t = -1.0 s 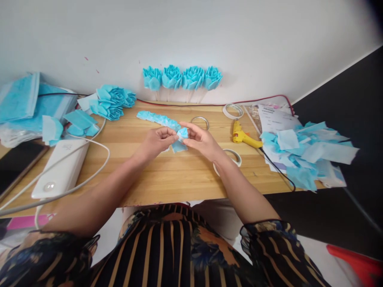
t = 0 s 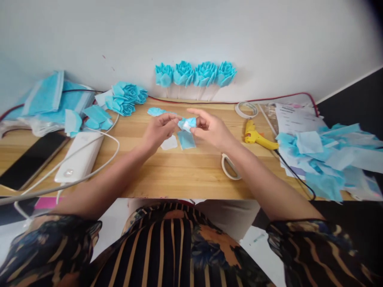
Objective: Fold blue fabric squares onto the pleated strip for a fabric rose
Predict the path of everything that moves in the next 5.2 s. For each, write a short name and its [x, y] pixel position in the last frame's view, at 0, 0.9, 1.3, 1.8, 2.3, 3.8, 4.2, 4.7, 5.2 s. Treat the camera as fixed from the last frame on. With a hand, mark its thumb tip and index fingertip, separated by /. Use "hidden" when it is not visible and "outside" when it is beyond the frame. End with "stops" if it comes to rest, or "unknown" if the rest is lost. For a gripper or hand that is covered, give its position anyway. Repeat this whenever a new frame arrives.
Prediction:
folded blue fabric petal: [189, 124] [198, 124] [195, 127] [197, 125] [198, 125] [197, 124] [196, 123] [188, 127] [186, 128]
left hand: [180, 121]/[181, 123] [149, 116]/[154, 128] [141, 113]/[149, 127] [141, 113]/[151, 130] [150, 116]/[153, 132] [149, 125]/[150, 117] [176, 121]/[179, 119] [186, 130]/[181, 135] [184, 133]/[178, 137]
right hand: [190, 131]/[185, 113] [200, 129]/[194, 111] [198, 131]/[190, 112] [199, 131]/[192, 112] [200, 129]/[194, 114] [199, 129]/[193, 114] [195, 128]/[193, 110] [191, 135]/[186, 115] [187, 133]/[180, 117]

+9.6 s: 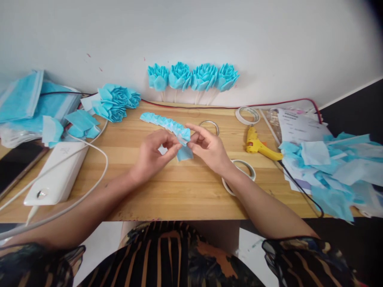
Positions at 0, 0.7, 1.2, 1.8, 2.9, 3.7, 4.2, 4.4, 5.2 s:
left hand: [181, 143]/[176, 148] [181, 145]/[180, 148] [178, 145]/[179, 150] [174, 138]/[176, 142] [180, 145]/[175, 150] stops

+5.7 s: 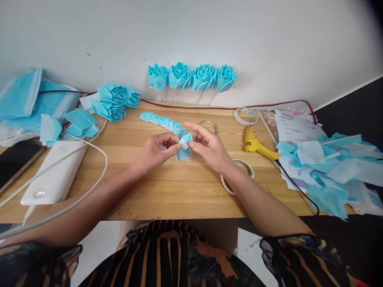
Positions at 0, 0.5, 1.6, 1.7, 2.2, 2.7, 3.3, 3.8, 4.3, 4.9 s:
folded blue fabric petal: [186, 140] [181, 136] [180, 140] [180, 140] [180, 140] [180, 141] [180, 141] [180, 141] [180, 141] [179, 132]
left hand: [182, 145]/[179, 148] [177, 139]/[173, 143] [180, 144]/[179, 150] [180, 145]/[179, 151] [179, 145]/[179, 152] [180, 145]/[180, 152] [179, 144]/[179, 151] [179, 144]/[179, 151] [180, 144]/[179, 151] [175, 137]/[173, 141]
right hand: [187, 143]/[182, 125] [185, 143]/[184, 144] [185, 143]/[181, 147] [185, 144]/[182, 147] [185, 144]/[182, 149] [186, 143]/[182, 148] [185, 144]/[181, 147] [187, 143]/[180, 146] [186, 143]/[182, 148] [195, 133]/[193, 136]

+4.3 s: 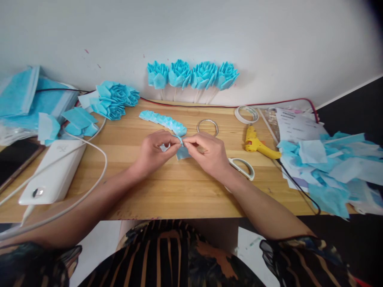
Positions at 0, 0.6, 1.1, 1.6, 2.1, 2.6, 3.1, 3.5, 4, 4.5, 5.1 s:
folded blue fabric petal: [180, 140] [179, 130] [166, 116] [146, 98] [156, 104] [179, 132] [199, 125] [192, 133] [189, 138] [192, 173] [200, 176]
yellow hot glue gun: [257, 144] [257, 144] [257, 144] [257, 144] [257, 144] [257, 144] [257, 144] [257, 144] [257, 144] [254, 142] [226, 131]
small white tape backing strip: hidden [190, 132] [187, 135] hidden hidden hidden hidden hidden hidden [143, 135] [143, 135]
left hand: [180, 143]/[180, 150] [175, 136]/[173, 140] [163, 123]/[161, 127] [144, 107]/[145, 114] [153, 113]/[152, 119] [173, 137]/[173, 140] [168, 135]/[176, 135] [181, 134]/[183, 129] [182, 141]/[179, 146] [185, 172]/[180, 178] [189, 171]/[187, 178]
right hand: [186, 142]/[182, 147] [195, 132]/[193, 135] [192, 133]/[190, 137] [155, 123]/[157, 125] [162, 112]/[156, 115] [181, 124]/[180, 125] [205, 122]/[206, 123] [199, 131]/[198, 131] [213, 129]/[207, 123] [264, 154]/[256, 136] [226, 129]/[220, 133]

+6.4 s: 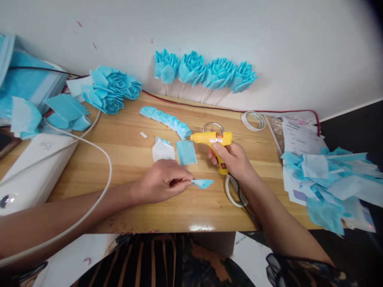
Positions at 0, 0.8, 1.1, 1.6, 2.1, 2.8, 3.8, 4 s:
folded blue fabric petal: [202, 183] [204, 181] [204, 180] [204, 185] [203, 187] [203, 184] [203, 194] [203, 194]
yellow hot glue gun: [216, 144] [219, 142] [227, 140] [227, 142] [227, 142] [254, 158] [260, 166] [262, 169]
thin tape roll: [213, 130] [213, 130] [213, 130] [213, 130] [213, 130] [213, 130] [216, 132] [230, 123]
left hand: [193, 179]/[189, 187] [193, 178]/[193, 182] [193, 177]/[193, 182] [192, 181]/[193, 185] [192, 182]/[191, 188] [190, 178]/[189, 182] [189, 180]/[181, 188] [184, 169]/[181, 171]
right hand: [210, 142]/[210, 154] [213, 139]/[214, 153] [225, 137]/[215, 138] [227, 137]/[213, 140] [227, 138]/[213, 143] [264, 160]/[262, 142] [221, 142]/[219, 143] [237, 132]/[233, 134]

